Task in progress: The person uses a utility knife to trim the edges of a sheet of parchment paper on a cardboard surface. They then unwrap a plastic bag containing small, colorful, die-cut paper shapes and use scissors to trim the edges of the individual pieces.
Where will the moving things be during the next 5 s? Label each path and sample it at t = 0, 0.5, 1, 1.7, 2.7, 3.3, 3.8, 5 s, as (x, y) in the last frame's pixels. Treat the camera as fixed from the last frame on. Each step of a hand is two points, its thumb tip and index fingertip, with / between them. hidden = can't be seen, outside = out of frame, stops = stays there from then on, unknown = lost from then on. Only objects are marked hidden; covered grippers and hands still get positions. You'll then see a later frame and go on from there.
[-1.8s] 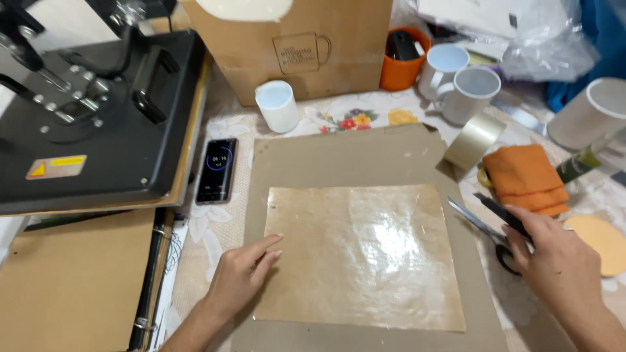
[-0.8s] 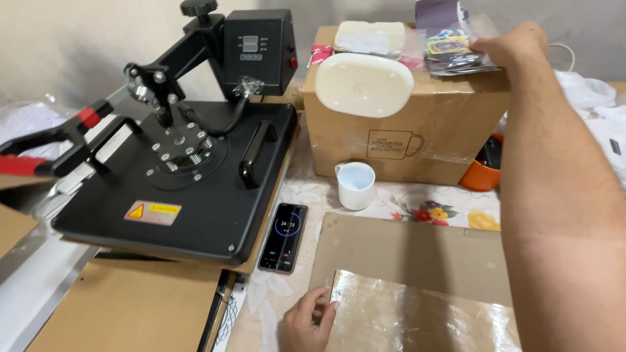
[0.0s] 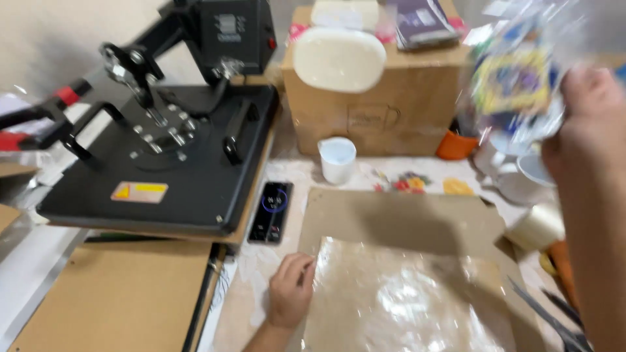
stack of colorful die-cut paper shapes: (514, 83) (447, 325) (411, 326) (394, 320) (415, 323) (380, 307) (370, 291) (381, 289)
clear plastic bag: (518, 73) (444, 316) (416, 311) (400, 304) (434, 335) (389, 291) (378, 274) (426, 288)
clear bag of cartoon portrait stickers: hidden (464, 290) (485, 278) (486, 281) (478, 274) (464, 55) hidden hidden
left hand: (312, 264)/(312, 259) (438, 325)/(426, 298) (394, 317)/(385, 296) (382, 316)/(369, 290) outside (363, 302)/(355, 284) (366, 297)/(354, 277) (377, 285)/(373, 260)
right hand: (570, 66)/(574, 86) (472, 286)/(487, 278) (524, 263)/(539, 251) (488, 277)/(494, 252) (505, 259)/(505, 255) (508, 37)/(519, 24) (450, 62)/(456, 83) (478, 296)/(490, 299)

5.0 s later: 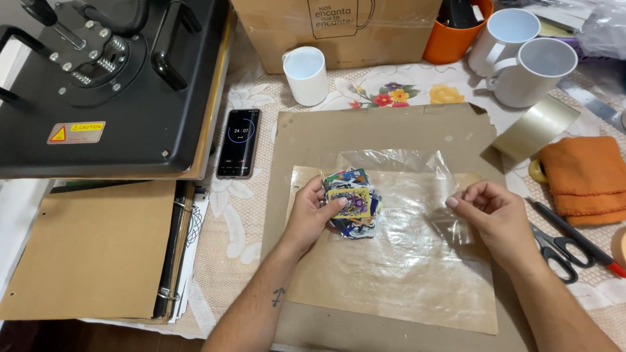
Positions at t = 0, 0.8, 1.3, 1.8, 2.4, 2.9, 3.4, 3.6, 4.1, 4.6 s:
stack of colorful die-cut paper shapes: (350, 203) (358, 208) (366, 244) (360, 254) (362, 205) (396, 213) stops
clear plastic bag: (393, 198) (390, 199) (375, 239) (374, 246) (400, 190) (412, 210) (409, 201) (413, 210) (402, 189) (398, 197)
small strip of clear tape: hidden hidden hidden hidden hidden hidden (461, 193) (477, 180) (429, 148) (378, 114)
left hand: (348, 200)/(345, 176) (346, 204)/(345, 183) (355, 237)/(360, 221) (347, 246)/(356, 224) (339, 197)/(316, 161) (468, 174)/(482, 179) (457, 153)/(451, 165) (477, 176)/(488, 171) (533, 239)/(524, 229) (381, 134)/(383, 134)
right hand: (452, 203)/(464, 204) (472, 187)/(474, 167) (439, 229)/(412, 189) (414, 239)/(397, 205) (466, 190)/(467, 183) (460, 190)/(472, 189) (469, 188)/(476, 186) (460, 189)/(473, 190) (469, 194)/(473, 196) (460, 193)/(471, 194)

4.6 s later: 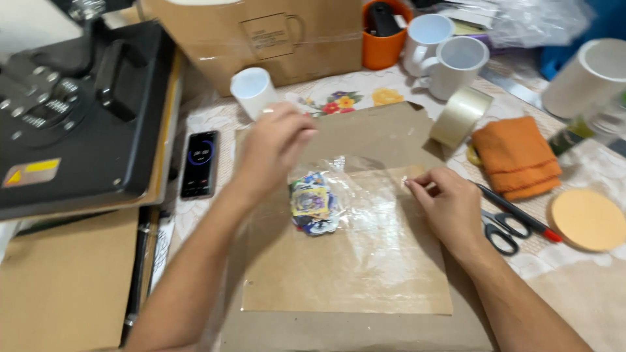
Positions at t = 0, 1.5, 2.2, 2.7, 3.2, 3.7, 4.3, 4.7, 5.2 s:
stack of colorful die-cut paper shapes: (313, 203) (313, 203) (313, 203) (310, 187) (310, 200) (293, 209) (288, 208) (279, 201) (295, 195)
clear plastic bag: (352, 196) (354, 198) (347, 196) (366, 182) (393, 193) (393, 195) (395, 197) (391, 192) (387, 189)
left hand: (313, 138)/(316, 138) (392, 173)/(388, 181) (403, 173)/(400, 178) (425, 201)/(429, 193) (333, 202)/(321, 166) (335, 203)/(330, 170) (322, 195)/(324, 177) (315, 192)/(319, 181) (314, 187)/(315, 178)
right hand: (407, 184)/(416, 184) (411, 178)/(417, 177) (375, 186)/(376, 180) (344, 190)/(355, 172) (340, 200)/(359, 162) (331, 212)/(342, 191) (328, 206)/(328, 200) (345, 192)/(345, 188) (353, 184)/(349, 179)

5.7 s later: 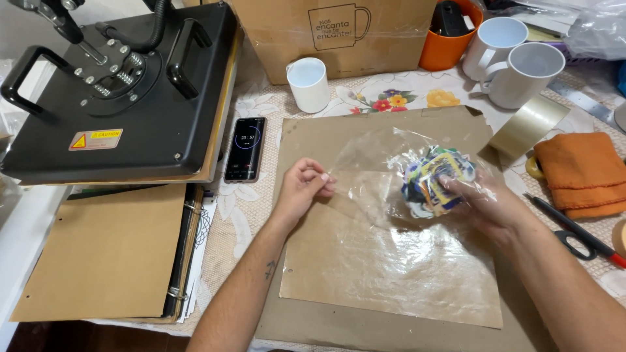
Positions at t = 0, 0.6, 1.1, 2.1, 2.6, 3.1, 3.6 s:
stack of colorful die-cut paper shapes: (437, 182) (528, 189) (432, 196) (370, 212) (377, 227) (373, 233) (378, 239)
clear plastic bag: (406, 181) (407, 122) (407, 113) stops
left hand: (325, 177)/(321, 172) (345, 143)/(353, 118) (390, 181)/(391, 167) (369, 224)/(363, 201) (363, 225)/(366, 225) (366, 241)/(365, 245) (371, 242)/(369, 238)
right hand: (446, 180)/(437, 162) (527, 185)/(518, 171) (426, 192)/(429, 187) (384, 221)/(386, 208) (404, 220)/(394, 220) (406, 229)/(404, 236) (395, 238)/(394, 228)

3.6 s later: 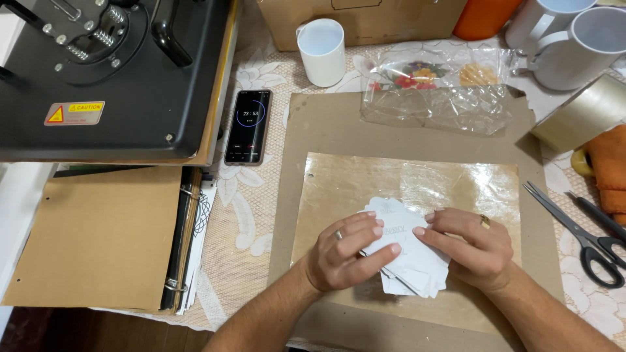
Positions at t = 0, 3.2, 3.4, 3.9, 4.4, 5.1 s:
stack of colorful die-cut paper shapes: (406, 246) (408, 183) (429, 129) (429, 117) (412, 133) (412, 133)
left hand: (394, 244)/(393, 243) (408, 196)/(407, 173) (427, 148)/(440, 130) (423, 152)/(427, 125) (387, 121)/(378, 97) (348, 92)/(338, 52)
right hand: (420, 239)/(420, 229) outside (625, 248)/outside (412, 174)/(401, 163) (326, 49)/(337, 27) (348, 30)/(352, 26)

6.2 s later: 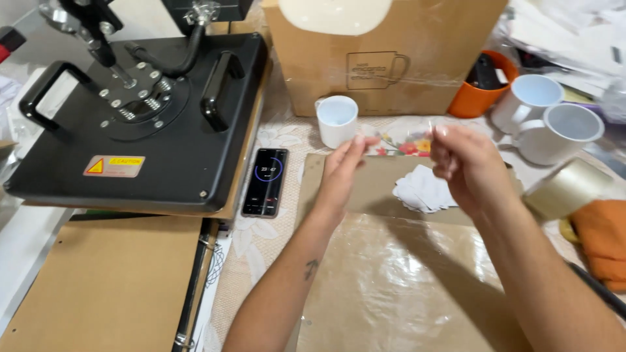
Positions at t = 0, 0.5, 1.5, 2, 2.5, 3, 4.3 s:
small strip of clear tape: (428, 132) (524, 251) (521, 277) (491, 246) (493, 270) hidden (537, 349)
left hand: (361, 137)/(378, 139) (496, 265)/(501, 257) (506, 288)/(510, 285) (479, 256)/(483, 256) (519, 297)/(516, 290) (532, 292)/(521, 289) outside/(527, 350)
right hand: (438, 129)/(436, 144) (561, 237)/(533, 236) (530, 247)/(512, 236) (589, 230)/(593, 223) (503, 299)/(505, 271) (562, 260)/(577, 232) (551, 348)/(570, 348)

